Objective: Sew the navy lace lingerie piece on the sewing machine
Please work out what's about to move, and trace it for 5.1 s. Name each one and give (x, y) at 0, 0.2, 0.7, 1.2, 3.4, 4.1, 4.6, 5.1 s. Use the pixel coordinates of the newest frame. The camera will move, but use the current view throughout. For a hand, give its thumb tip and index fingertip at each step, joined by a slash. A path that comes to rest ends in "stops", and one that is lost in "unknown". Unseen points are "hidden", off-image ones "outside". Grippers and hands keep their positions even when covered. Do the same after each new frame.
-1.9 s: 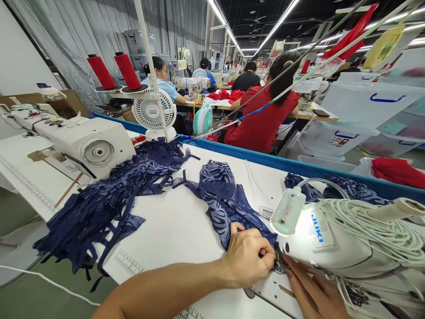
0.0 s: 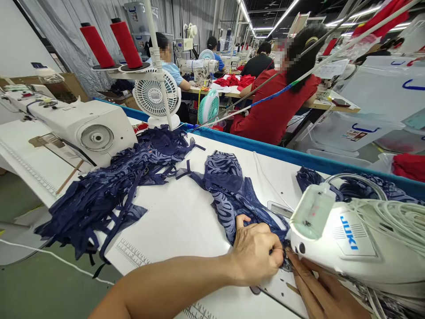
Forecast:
pale green gooseneck sewing lamp: (312, 211) (312, 211) (312, 211) (312, 211) (312, 211) (312, 211) (312, 211) (303, 204)
left hand: (274, 251)/(275, 257) (274, 250)/(275, 257) (272, 249)/(275, 256) (274, 249)/(275, 256) (278, 249)/(280, 255) (274, 249)/(283, 251) (274, 249)/(276, 250) (272, 253)/(276, 253)

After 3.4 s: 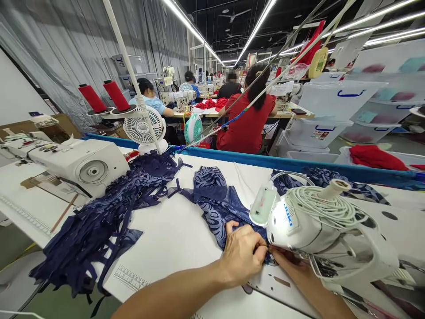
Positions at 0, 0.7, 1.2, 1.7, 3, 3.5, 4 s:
pale green gooseneck sewing lamp: (263, 204) (263, 204) (263, 204) (261, 200) (273, 222) stops

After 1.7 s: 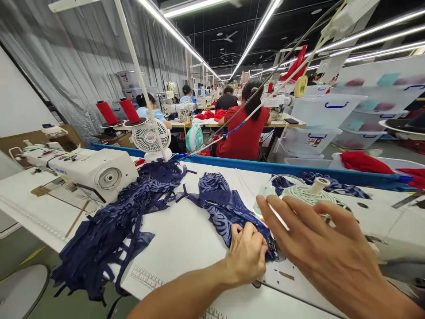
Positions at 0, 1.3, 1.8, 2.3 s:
pale green gooseneck sewing lamp: (264, 199) (275, 221) stops

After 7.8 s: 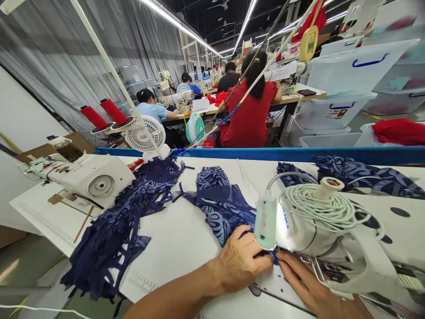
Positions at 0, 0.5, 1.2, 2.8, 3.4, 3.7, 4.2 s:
left hand: (263, 254)/(267, 259) (256, 255)/(267, 260) (252, 260)/(272, 261) (255, 255)/(268, 260) (259, 253)/(266, 262) (254, 255)/(267, 262) (253, 255)/(268, 261)

